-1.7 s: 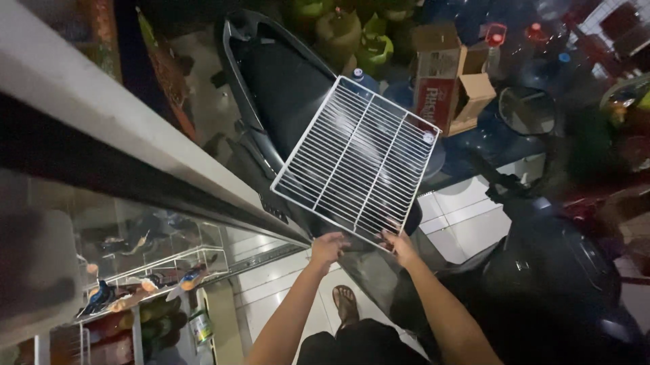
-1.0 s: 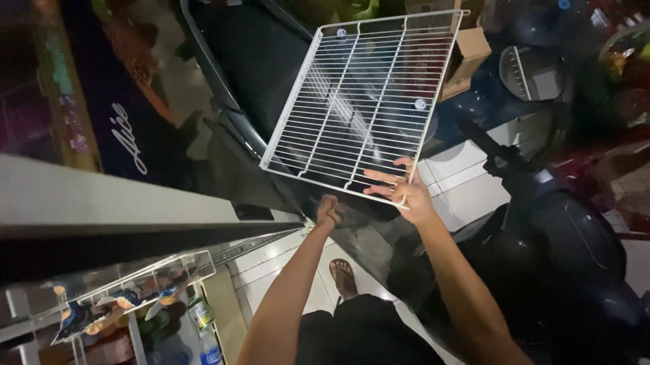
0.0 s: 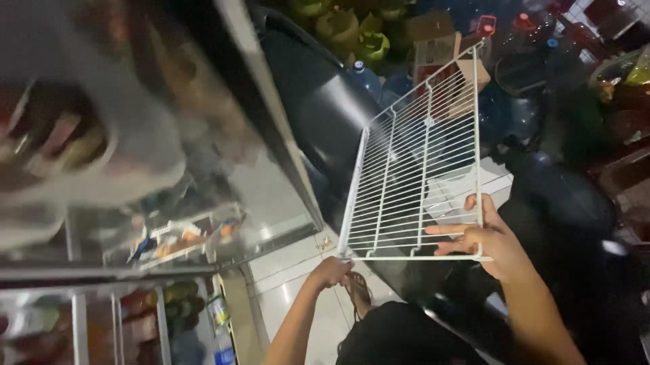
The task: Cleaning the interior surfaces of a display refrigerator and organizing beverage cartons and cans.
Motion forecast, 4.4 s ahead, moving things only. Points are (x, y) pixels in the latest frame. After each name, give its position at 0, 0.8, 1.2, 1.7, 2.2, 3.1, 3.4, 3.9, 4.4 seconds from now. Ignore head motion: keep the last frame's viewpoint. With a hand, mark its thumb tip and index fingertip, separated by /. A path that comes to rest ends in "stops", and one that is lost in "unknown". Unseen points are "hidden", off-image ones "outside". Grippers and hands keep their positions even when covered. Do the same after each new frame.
white wire shelf: (408, 177) (356, 350) outside outside outside outside outside outside outside
left hand: (345, 269)/(349, 274) (285, 336)/(307, 345) outside outside outside outside outside outside outside
right hand: (466, 243)/(470, 204) outside/(446, 358) (405, 349)/(377, 330) (372, 271)/(352, 299) outside/(342, 357) outside/(294, 323) outside/(229, 342) (228, 327)/(116, 311) (149, 319)/(74, 321)

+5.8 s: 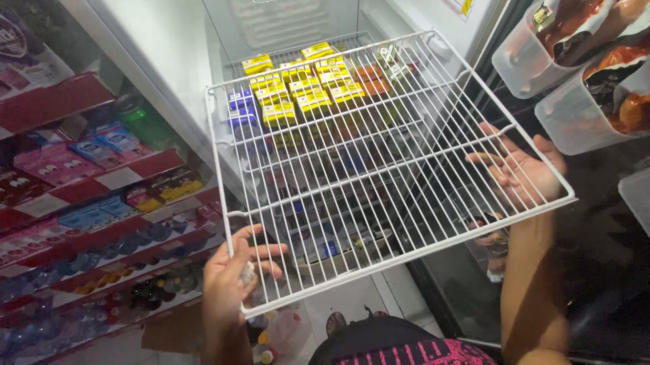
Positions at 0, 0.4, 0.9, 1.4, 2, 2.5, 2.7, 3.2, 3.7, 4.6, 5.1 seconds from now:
white wire shelf: (366, 152) (363, 127) (358, 100) (345, 85) (336, 64) (328, 61) (331, 51) (333, 49) (333, 50) (304, 37) (304, 37)
crumpled white tissue: (248, 273) (255, 232) (260, 199) (245, 180) hidden hidden hidden hidden hidden hidden (385, 19)
left hand: (239, 240)/(258, 226) (244, 202)/(263, 192) (250, 172)/(268, 167) (210, 149)/(254, 148) (293, 160)/(299, 158) (284, 139)/(294, 139) (283, 134)/(291, 134) (282, 125)/(293, 124) (284, 125)/(295, 125) (269, 96)/(288, 77) (312, 97)/(286, 88)
right hand: (537, 138)/(483, 126) (523, 110)/(471, 106) (488, 141)/(446, 129) (415, 140)/(418, 125) (402, 112)/(408, 101) (396, 94)/(399, 91) (394, 90)/(396, 87) (393, 87)/(394, 83) (393, 88)/(392, 84) (296, 130)/(280, 117) (380, 23)/(379, 13)

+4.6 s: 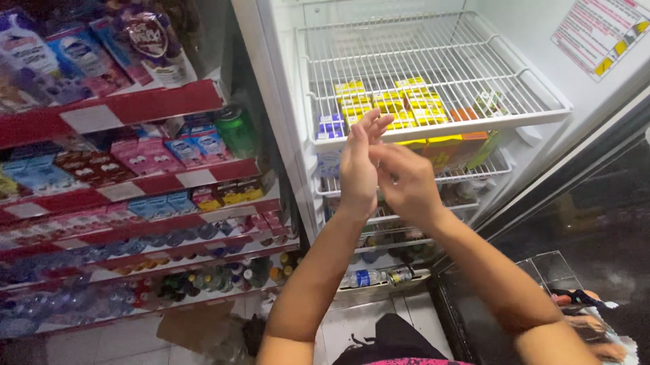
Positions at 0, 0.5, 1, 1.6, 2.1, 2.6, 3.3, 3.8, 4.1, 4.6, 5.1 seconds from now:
crumpled white tissue: hidden (485, 57) (293, 110) (311, 83) (291, 59) (336, 70) (518, 86) hidden hidden hidden hidden
left hand: (353, 127)/(375, 107) (390, 130)/(362, 112) (363, 147)/(351, 148) (389, 145)/(361, 121) (388, 143)/(361, 119) (391, 147)/(363, 120) (463, 137)/(458, 127) (461, 132)/(456, 123) (460, 131)/(457, 121) (452, 135)/(452, 126) (456, 132)/(451, 127)
right hand: (370, 166)/(359, 151) (479, 61)/(480, 51) (300, 113)/(296, 101) (315, 86)/(315, 81) (293, 68)/(293, 62) (341, 77)/(340, 65) (524, 82)/(525, 81) (496, 47)/(498, 44) (489, 36)/(491, 34) (481, 29)/(481, 31) (513, 55)/(514, 57)

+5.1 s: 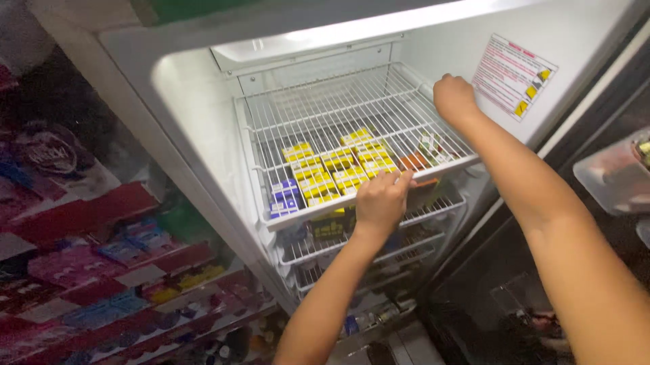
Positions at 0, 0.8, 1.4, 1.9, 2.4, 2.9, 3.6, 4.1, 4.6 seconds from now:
crumpled white tissue: hidden (496, 138) (455, 96) (419, 173) (380, 254) (338, 341) hidden hidden hidden
left hand: (410, 179)/(405, 175) (405, 166)/(399, 168) (375, 189)/(377, 170) (369, 183)/(374, 165) (374, 200)/(361, 176) (332, 311)/(339, 301) (321, 349)/(335, 353) outside/(304, 356) (321, 339)/(321, 340)
right hand: (445, 93)/(446, 94) (503, 139)/(502, 134) (456, 96)/(455, 92) (438, 90)/(437, 83) unknown

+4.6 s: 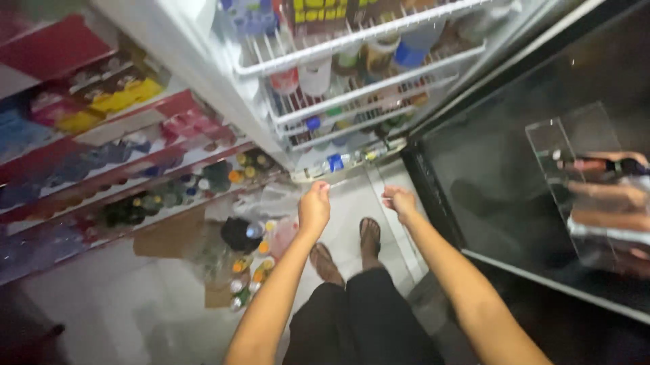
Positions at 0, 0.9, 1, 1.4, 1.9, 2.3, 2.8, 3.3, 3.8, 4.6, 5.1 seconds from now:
white can with red logo: hidden (337, 133) (339, 132) (342, 176) outside hidden outside outside outside outside outside
yellow and white can: hidden (372, 126) (376, 124) (399, 170) outside outside outside outside outside outside outside
left hand: (326, 185)/(325, 186) (321, 128)/(321, 128) (348, 134)/(331, 137) (353, 188)/(338, 160) outside unknown
right hand: (387, 189)/(386, 186) (362, 126)/(372, 122) (359, 130)/(375, 111) (393, 179)/(418, 154) outside outside outside outside outside outside outside

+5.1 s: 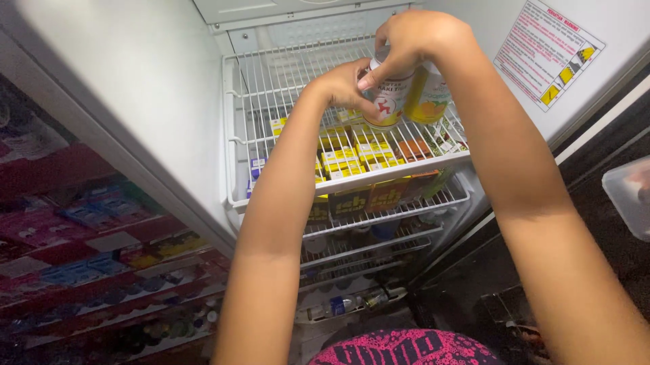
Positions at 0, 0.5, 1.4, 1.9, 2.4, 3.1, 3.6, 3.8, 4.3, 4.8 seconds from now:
crumpled white tissue: hidden hidden hidden hidden hidden (333, 60) (358, 6) (388, 2) outside (348, 30)
white can with red logo: (387, 94) (391, 92) (378, 84) (392, 33) (375, 25) (377, 34) (379, 42) (381, 42) (371, 34) (334, 33)
left hand: (375, 120)/(377, 81) (355, 114)/(373, 67) (364, 118)/(369, 84) (349, 98)/(347, 60) (336, 88)/(337, 65) (336, 68)/(333, 60) (367, 12)/(358, 2) outside (386, 46)/(357, 18) (358, 50)/(324, 25)
right hand: (369, 90)/(386, 50) (375, 86)/(404, 49) (361, 71)/(397, 49) (382, 24)/(392, 18) (371, 23)/(379, 6) (370, 27)/(382, 9) (369, 4)/outside (397, 0)/outside outside (351, 40)/(351, 10)

